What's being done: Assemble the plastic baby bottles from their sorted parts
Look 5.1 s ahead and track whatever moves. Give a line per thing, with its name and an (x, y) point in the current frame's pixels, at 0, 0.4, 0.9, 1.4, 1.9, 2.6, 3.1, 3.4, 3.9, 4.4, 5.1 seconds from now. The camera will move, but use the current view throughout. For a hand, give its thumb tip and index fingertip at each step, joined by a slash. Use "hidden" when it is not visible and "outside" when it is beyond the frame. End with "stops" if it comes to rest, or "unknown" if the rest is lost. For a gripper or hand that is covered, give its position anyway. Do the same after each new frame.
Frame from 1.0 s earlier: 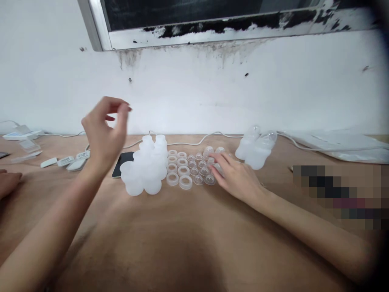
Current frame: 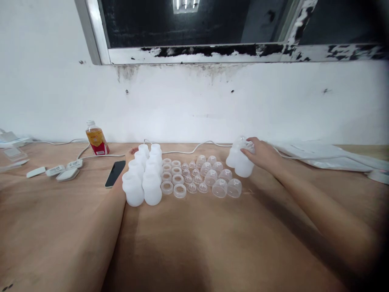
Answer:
frosted white bottle body: (244, 165) (231, 158) (192, 209) (183, 212) (190, 195) (180, 201) (183, 202) (121, 221) (129, 198) stops
clear dome cap: (249, 147) (261, 139) (253, 196) (242, 199) (241, 199) stops
translucent screw ring: (247, 152) (251, 145) (204, 206) (196, 208) (201, 191) (193, 195) (201, 191) (196, 211) (189, 213) (188, 213) (187, 204)
clear silicone nipple: hidden hidden (213, 202) (205, 205) hidden hidden (207, 186) (199, 206) (190, 209) (190, 206) (198, 199)
right hand: (242, 148)/(248, 140) (239, 138)/(250, 140) (240, 198)/(237, 186) (232, 201)/(235, 182) (208, 188)/(205, 184) (212, 207)/(202, 202) (208, 188)/(203, 186) (201, 207)/(201, 206) (186, 214)/(189, 206) (185, 205)/(186, 204) (199, 201)/(197, 196)

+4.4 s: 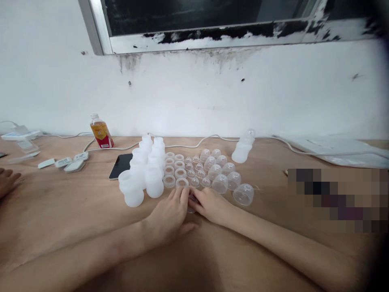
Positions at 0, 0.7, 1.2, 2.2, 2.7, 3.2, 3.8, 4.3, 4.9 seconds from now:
translucent screw ring: (190, 206) (190, 198) hidden (187, 196) stops
clear silicone nipple: (192, 200) (200, 193) stops
frosted white bottle body: (242, 152) (242, 152) (242, 152) (242, 152) (242, 152) (239, 153) (201, 162) (191, 201) (176, 193)
clear dome cap: (250, 135) (250, 135) (250, 135) (250, 135) (250, 135) (247, 141) (241, 152) (258, 192) (226, 192)
translucent screw ring: (247, 140) (247, 140) (247, 140) (247, 140) (247, 140) (238, 147) (226, 155) (219, 201) (198, 185)
clear silicone nipple: hidden hidden hidden hidden hidden hidden hidden (232, 198) (208, 180)
left hand: (194, 220)/(194, 194) (190, 203)/(191, 197) (194, 205)/(197, 189) unknown
right hand: (188, 198)/(188, 197) (202, 195)/(200, 190) (204, 191)/(201, 175) (150, 207)/(142, 202) (150, 201)/(144, 200) (220, 133)/(217, 125) (230, 148)/(226, 139) (264, 201)/(256, 179) (218, 200)/(212, 184)

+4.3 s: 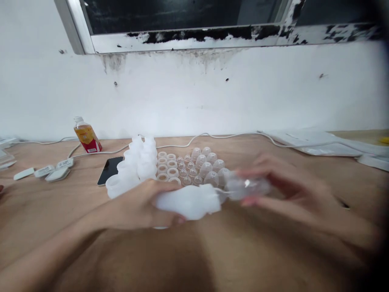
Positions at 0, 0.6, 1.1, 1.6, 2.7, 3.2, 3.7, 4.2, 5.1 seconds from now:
frosted white bottle body: (182, 202) (168, 195) (183, 189) (179, 199) (154, 208) (145, 187) (140, 191) stops
clear dome cap: (244, 187) (217, 189) (215, 189) stops
translucent screw ring: (210, 199) (189, 185) (204, 185) (206, 190) (189, 220) (187, 222) (183, 222) (173, 211) (159, 194)
clear silicone nipple: (221, 195) (198, 179) hidden hidden (189, 214) (187, 217) (193, 204) (199, 192) hidden
left hand: (184, 219)/(186, 208) (176, 201)/(173, 196) (182, 202)/(182, 177) (188, 198)/(181, 203) (158, 216)/(147, 185) (152, 197)/(161, 187) (185, 230)/(186, 196) (163, 207)/(174, 198) (168, 204)/(177, 201)
right hand: (250, 195)/(241, 174) (210, 198)/(204, 182) (201, 179)/(195, 181) (214, 200)/(201, 179) (188, 221)/(183, 217) (178, 221)/(181, 211) (178, 213)/(172, 214) (200, 194)/(200, 189) (195, 192)/(198, 189)

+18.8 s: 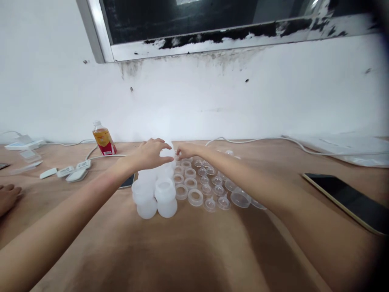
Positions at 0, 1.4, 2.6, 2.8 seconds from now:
left hand: (174, 158)/(172, 149) (213, 265)/(215, 218) unknown
right hand: (179, 160)/(177, 156) (225, 238)/(207, 209) (225, 263)/(203, 225) (225, 263)/(203, 226)

